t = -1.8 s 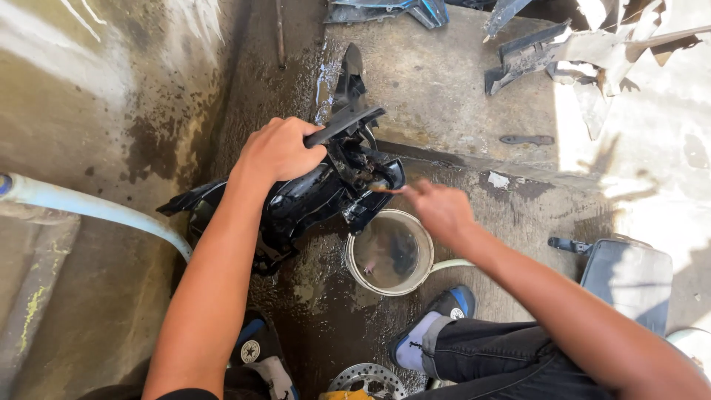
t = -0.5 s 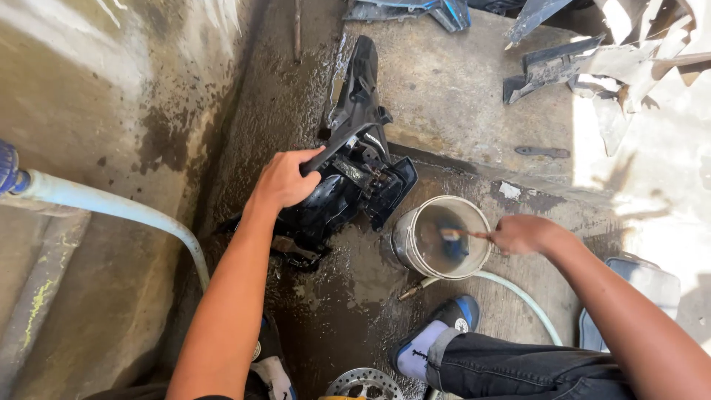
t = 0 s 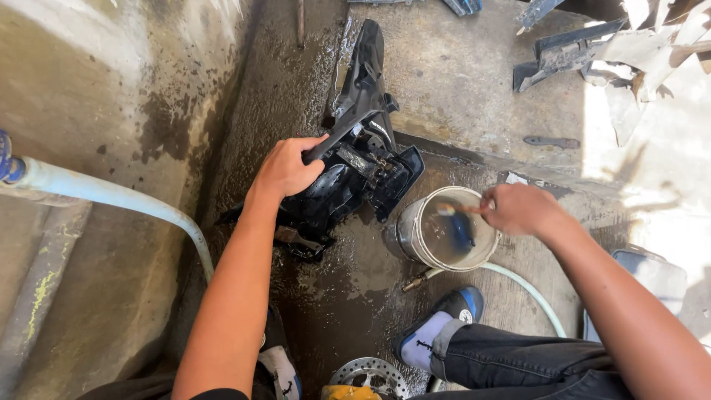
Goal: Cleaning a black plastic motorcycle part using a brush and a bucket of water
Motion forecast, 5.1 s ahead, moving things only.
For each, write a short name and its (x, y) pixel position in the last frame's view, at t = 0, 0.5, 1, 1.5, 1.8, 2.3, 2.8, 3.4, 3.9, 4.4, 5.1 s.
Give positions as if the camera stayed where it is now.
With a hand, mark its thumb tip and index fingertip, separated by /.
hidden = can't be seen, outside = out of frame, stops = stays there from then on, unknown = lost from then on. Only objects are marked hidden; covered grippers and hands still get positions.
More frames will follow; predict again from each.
orange toothbrush: (469, 210) (403, 171) (417, 179) (406, 182) (408, 185) (407, 177) (411, 181) (403, 181) (412, 181) (394, 192) (384, 224)
right hand: (487, 212)/(487, 213) (429, 174)/(427, 179) (437, 187)/(440, 185) (430, 187)/(420, 188) (431, 193)/(423, 193) (426, 188)/(427, 190) (433, 189)/(435, 196) (429, 188)/(428, 195) (441, 187)/(434, 188) (398, 207)/(399, 207) (383, 248)/(385, 247)

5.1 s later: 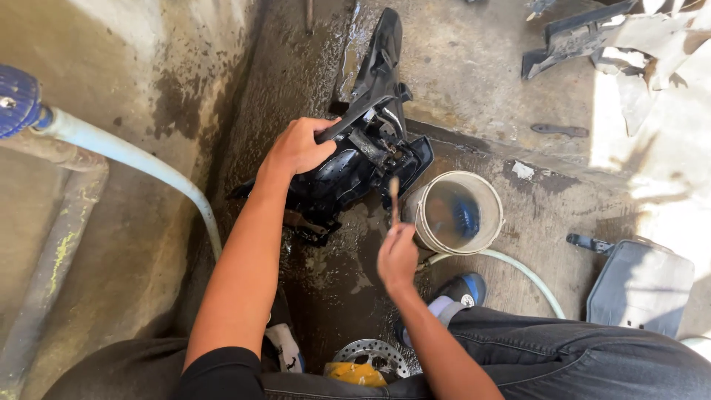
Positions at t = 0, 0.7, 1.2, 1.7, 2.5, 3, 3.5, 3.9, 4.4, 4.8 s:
orange toothbrush: (394, 206) (363, 258) stops
black-handled paintbrush: (304, 223) (304, 224) (488, 204) (468, 207) (439, 172) (409, 175) (430, 164) (431, 160) (443, 155) (416, 167)
left hand: (332, 148)/(339, 129) (329, 147)/(336, 129) (334, 150)/(342, 128) (335, 149)/(340, 130) (335, 154)/(339, 130) (334, 155)/(341, 131) (322, 156)/(327, 134) (312, 154)/(322, 130) (341, 154)/(348, 131) (340, 156)/(343, 131)
right hand: (392, 231)/(394, 230) (314, 232)/(317, 222) (497, 207)/(497, 200) (457, 209)/(459, 204) (441, 184)/(434, 172) (413, 191)/(415, 184) (406, 190)/(407, 187) (398, 188)/(399, 185) (426, 167)/(426, 165) (421, 176)/(419, 169)

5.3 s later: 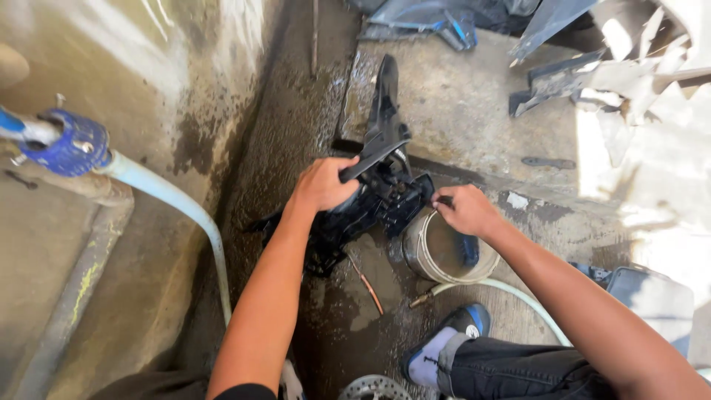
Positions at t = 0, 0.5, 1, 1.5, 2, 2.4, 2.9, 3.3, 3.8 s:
black plastic motorcycle part: (361, 197) (355, 184) (355, 188) (361, 189) (360, 188) (359, 188) stops
black-handled paintbrush: (438, 199) (460, 239) (455, 253) (431, 199) (410, 205) (404, 202) (409, 203) (399, 204) (399, 205)
left hand: (354, 185)/(357, 165) (343, 178)/(346, 158) (345, 181)/(348, 160) (350, 183)/(352, 162) (347, 183)/(351, 164) (344, 184)/(350, 165) (333, 180)/(340, 163) stops
right hand: (437, 206)/(435, 204) (453, 251)/(456, 248) (448, 262)/(451, 261) (429, 209)/(430, 201) (407, 209)/(407, 201) (402, 203)/(402, 199) (407, 203)/(406, 197) (396, 203)/(398, 197) (394, 200)/(395, 197)

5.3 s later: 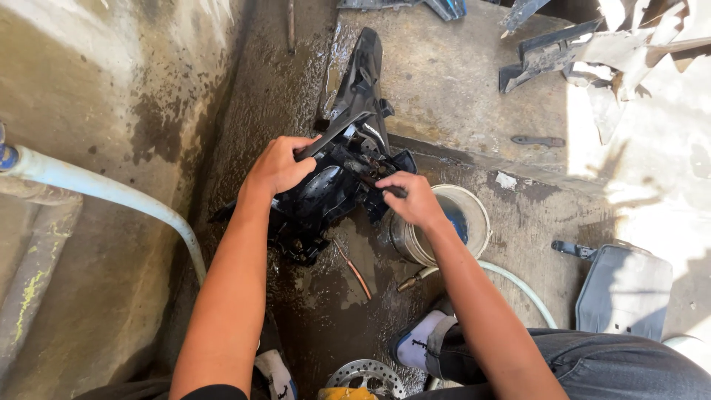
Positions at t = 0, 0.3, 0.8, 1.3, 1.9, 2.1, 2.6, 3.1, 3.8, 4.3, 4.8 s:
black-handled paintbrush: (384, 187) (386, 182) (400, 188) (364, 204) (391, 182) (394, 178) (393, 182) (398, 178) (391, 192) (392, 186) (388, 181)
right hand: (386, 196)/(378, 188) (384, 191)/(377, 186) (397, 188)/(392, 186) (359, 206)/(360, 198) (392, 178)/(385, 184) (406, 173)/(398, 178) (386, 177)/(382, 183) (395, 174)/(390, 180) (384, 192)/(380, 195) (386, 191)/(385, 187) (380, 188)/(379, 183)

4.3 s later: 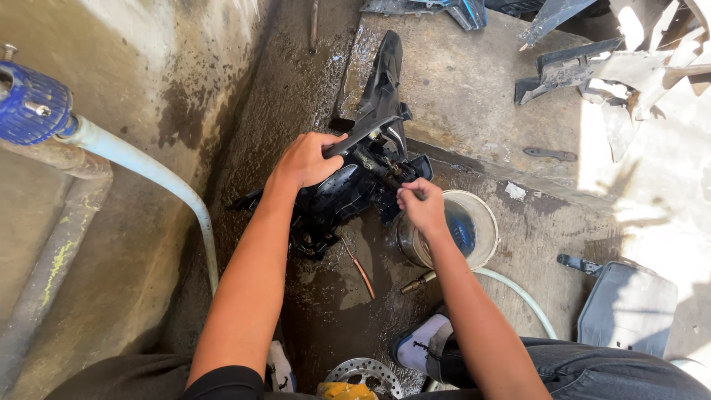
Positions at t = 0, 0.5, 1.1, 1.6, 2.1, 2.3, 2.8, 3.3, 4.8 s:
black-handled paintbrush: (409, 187) (406, 181) (438, 225) (394, 183) (380, 191) (368, 180) (370, 192) (385, 172) (415, 145)
right hand: (403, 191)/(403, 187) (398, 187)/(397, 182) (432, 230)/(436, 231) (391, 192)/(390, 186) (372, 192)/(375, 190) (361, 181)/(363, 178) (364, 190)/(365, 188) (378, 178)/(378, 170) (423, 141)/(417, 142)

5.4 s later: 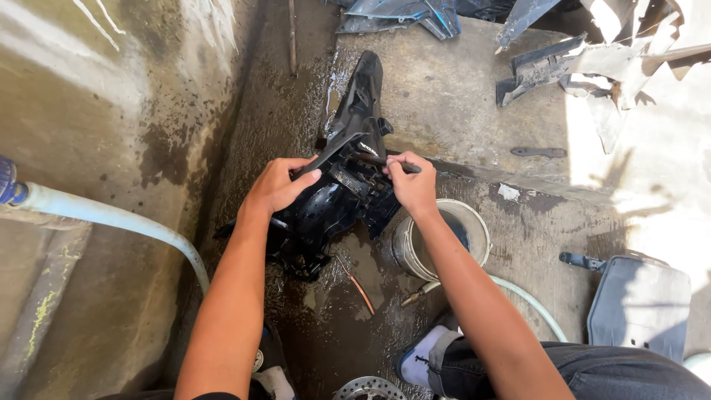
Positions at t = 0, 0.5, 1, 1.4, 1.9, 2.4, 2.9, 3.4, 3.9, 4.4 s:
black-handled paintbrush: (387, 163) (388, 158) (391, 157) (388, 153) (395, 170) (404, 156) (379, 158) (380, 171) (375, 163) (344, 193)
left hand: (319, 177)/(315, 166) (317, 178)/(313, 167) (312, 174)/(310, 167) (313, 174)/(310, 167) (311, 174)/(309, 165) (318, 164)/(328, 137) (314, 155)/(325, 145) (316, 158)/(322, 148) stops
right hand: (389, 163)/(385, 158) (389, 156)/(383, 157) (390, 154)/(385, 157) (388, 150)/(385, 153) (397, 171)/(393, 171) (409, 154)/(404, 152) (379, 163)/(375, 158) (378, 174)/(379, 168) (369, 167)/(368, 159) (341, 198)/(337, 188)

